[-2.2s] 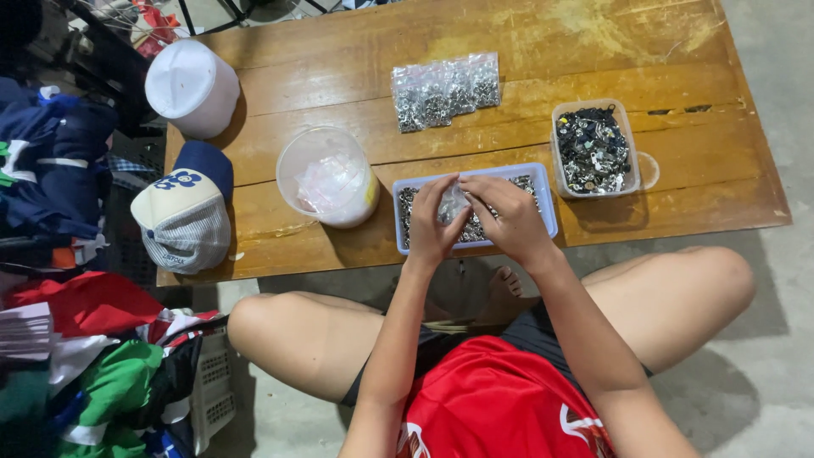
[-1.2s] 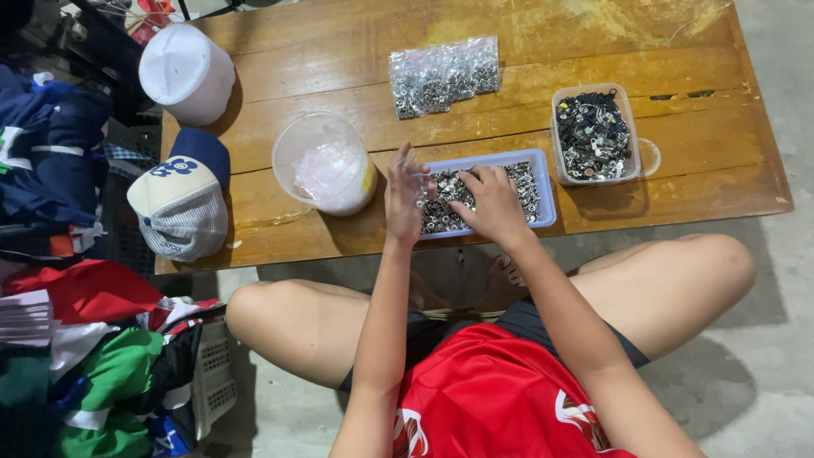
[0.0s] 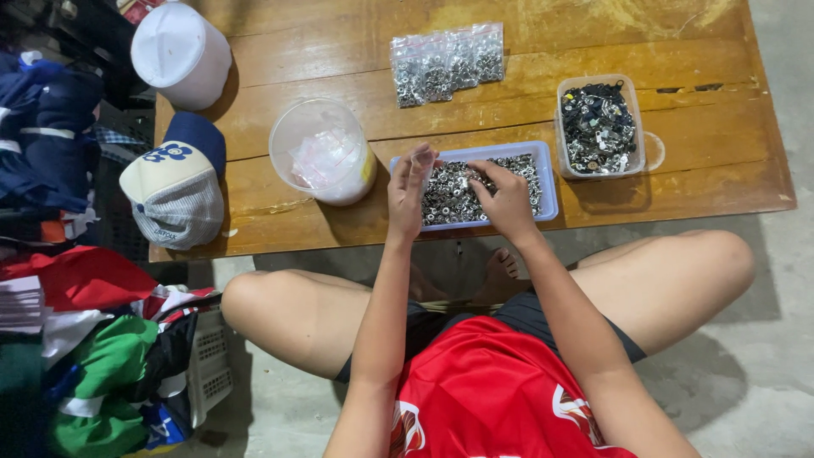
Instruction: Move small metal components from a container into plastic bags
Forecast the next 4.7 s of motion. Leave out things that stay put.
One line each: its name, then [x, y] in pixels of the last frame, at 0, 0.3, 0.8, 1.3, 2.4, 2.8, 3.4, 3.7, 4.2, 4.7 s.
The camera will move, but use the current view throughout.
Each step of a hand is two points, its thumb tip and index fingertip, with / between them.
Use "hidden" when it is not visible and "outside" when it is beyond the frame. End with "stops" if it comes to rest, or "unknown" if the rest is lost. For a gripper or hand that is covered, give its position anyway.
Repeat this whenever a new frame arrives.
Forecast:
small clear zip bag: [421, 169] [436, 176] [451, 180] [456, 184] [458, 181] [427, 179] [439, 188] [447, 177] [449, 171] [444, 186]
left hand: [416, 164]/[429, 144] [457, 177]/[441, 146] [471, 186]/[450, 149] [476, 189]/[457, 154] [475, 188]/[457, 157] [428, 176]/[416, 145] [417, 174]/[428, 140] [437, 176]/[433, 142] [455, 181]/[452, 176] [456, 187]/[454, 165]
right hand: [471, 180]/[466, 164] [476, 176]/[472, 165] [477, 171]/[475, 161] [462, 168]/[461, 157] [475, 171]/[461, 154] [470, 192]/[458, 158] [454, 209]/[446, 191] [458, 196]/[452, 188] [456, 188]/[454, 177] [452, 204]/[452, 199]

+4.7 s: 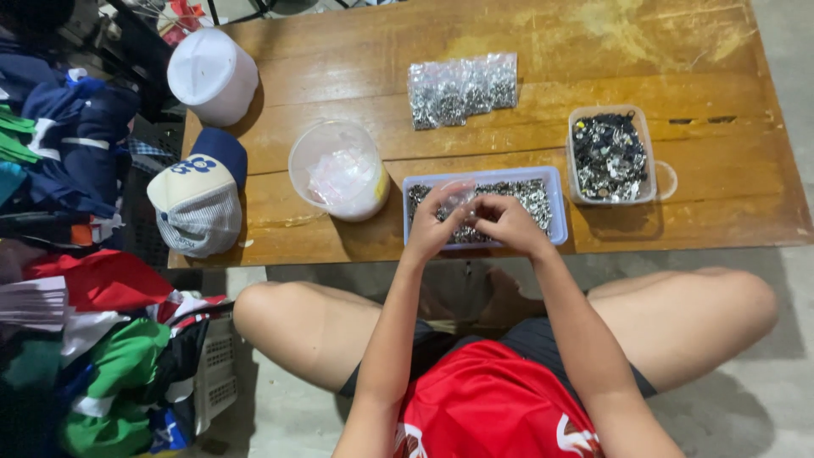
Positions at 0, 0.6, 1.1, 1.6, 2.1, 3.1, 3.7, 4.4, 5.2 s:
small clear zip bag: [458, 204] [466, 210] [459, 209] [437, 195] [442, 195] [453, 196] [463, 200] [464, 205] [472, 204]
left hand: [469, 205]/[468, 184] [458, 221]/[472, 186] [459, 218]/[468, 187] [434, 206]/[440, 179] [450, 200]/[448, 172] [468, 202]/[459, 176] [478, 208]/[462, 177] [486, 212]/[466, 180] [490, 213]/[471, 184]
right hand: [465, 221]/[465, 217] [468, 226]/[468, 229] [463, 225]/[458, 224] [463, 219]/[455, 202] [473, 200]/[480, 182] [469, 207]/[474, 191] [474, 208]/[476, 200] [472, 203]/[469, 196] [488, 185]/[486, 177]

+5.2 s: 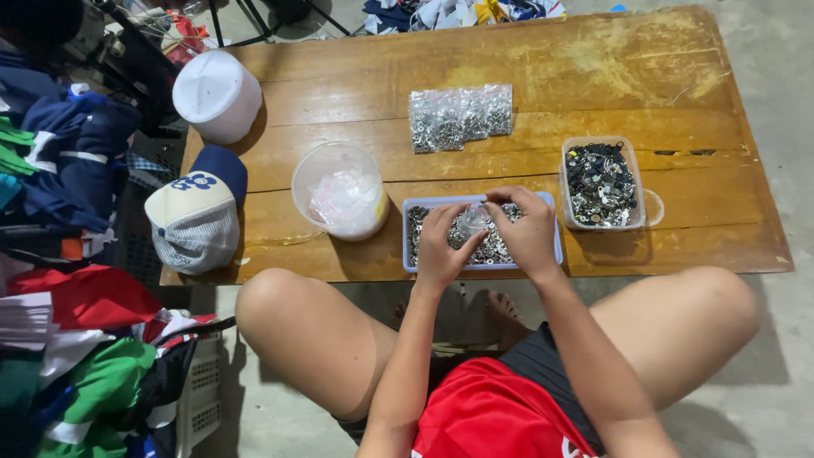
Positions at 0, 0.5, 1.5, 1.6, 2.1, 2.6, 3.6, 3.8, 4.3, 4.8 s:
small clear zip bag: [471, 223] [472, 226] [466, 227] [466, 227] [432, 224] [435, 224] [449, 216] [461, 216] [480, 225] [483, 230]
left hand: [488, 231]/[470, 203] [490, 232]/[472, 203] [487, 229]/[471, 203] [487, 227]/[470, 202] [419, 213]/[432, 193] [409, 209]/[439, 187] [464, 221]/[453, 191] [479, 225]/[462, 191] [497, 234]/[483, 201] [503, 239]/[488, 205]
right hand: [486, 205]/[485, 197] [487, 211]/[481, 205] [476, 213]/[471, 211] [476, 214]/[472, 211] [499, 233]/[494, 231] [483, 247]/[480, 221] [499, 226]/[490, 217] [505, 216]/[497, 207] [506, 208]/[498, 197] [504, 218]/[491, 213]

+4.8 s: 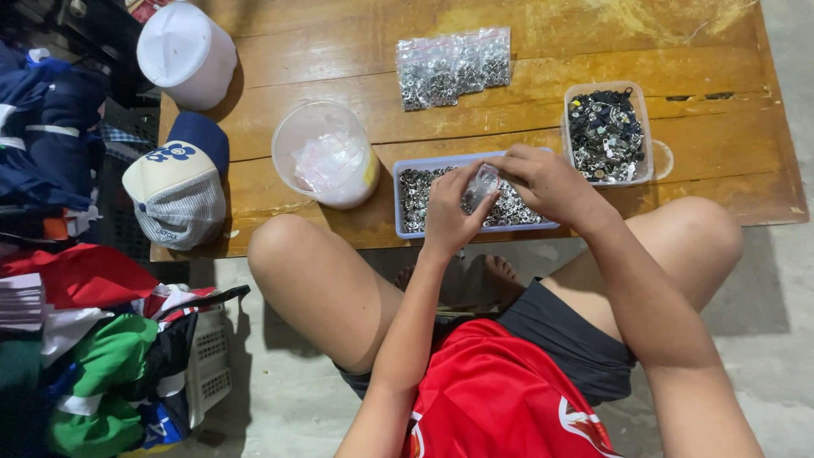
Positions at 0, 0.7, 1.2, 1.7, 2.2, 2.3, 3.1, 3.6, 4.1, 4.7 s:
small clear zip bag: [481, 187] [485, 188] [482, 190] [441, 181] [407, 172] [406, 173] [360, 186] [360, 188] [372, 188] [381, 180]
left hand: [502, 196]/[486, 160] [505, 199]/[490, 162] [506, 196]/[490, 161] [437, 172]/[441, 148] [414, 174]/[419, 134] [424, 179]/[414, 134] [359, 176]/[355, 154] [369, 174]/[363, 150] [353, 184]/[367, 149] [372, 185]/[385, 152]
right hand: [502, 173]/[489, 168] [501, 169]/[486, 167] [494, 172]/[481, 170] [501, 165]/[488, 156] [443, 215]/[453, 196] [442, 220]/[449, 196] [425, 205]/[424, 191] [426, 211]/[423, 192] [493, 202]/[485, 191] [475, 215]/[467, 213]

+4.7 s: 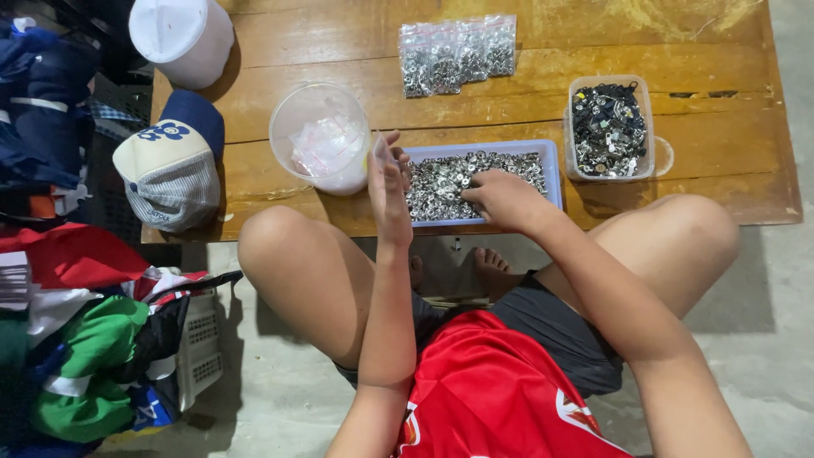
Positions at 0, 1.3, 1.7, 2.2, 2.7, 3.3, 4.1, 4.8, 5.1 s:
small clear zip bag: [389, 163] [448, 177] [458, 178] [461, 179] [460, 180] [464, 182] [417, 158] [422, 156] [425, 157]
left hand: [381, 168]/[393, 135] [473, 181]/[456, 153] [483, 188]/[462, 157] [484, 191]/[462, 160] [482, 193]/[463, 159] [484, 192]/[464, 159] [440, 159]/[429, 134] [445, 160]/[432, 134] [447, 161]/[431, 134]
right hand: [480, 204]/[472, 202] [503, 172]/[490, 159] [499, 166]/[488, 153] [498, 164]/[489, 147] [480, 166]/[469, 155] [479, 168]/[460, 163] [498, 178]/[505, 159] [506, 181]/[497, 172] [514, 175]/[504, 168]

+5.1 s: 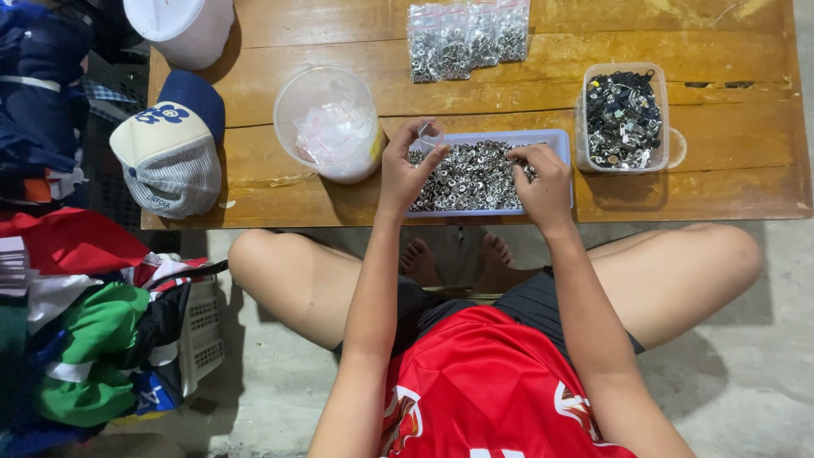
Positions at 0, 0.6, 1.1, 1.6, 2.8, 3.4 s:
small clear zip bag: [426, 144] [450, 162] [464, 171] [462, 174] [400, 150] [400, 147]
left hand: [449, 148]/[434, 120] [475, 168]/[457, 140] [483, 184]/[472, 147] [483, 183]/[473, 148] [363, 146]/[397, 113] [421, 163]/[400, 121]
right hand: [517, 164]/[507, 156] [518, 157]/[513, 147] [482, 162]/[477, 155] [477, 164]/[472, 162] [476, 162]/[474, 152] [464, 187]/[460, 165]

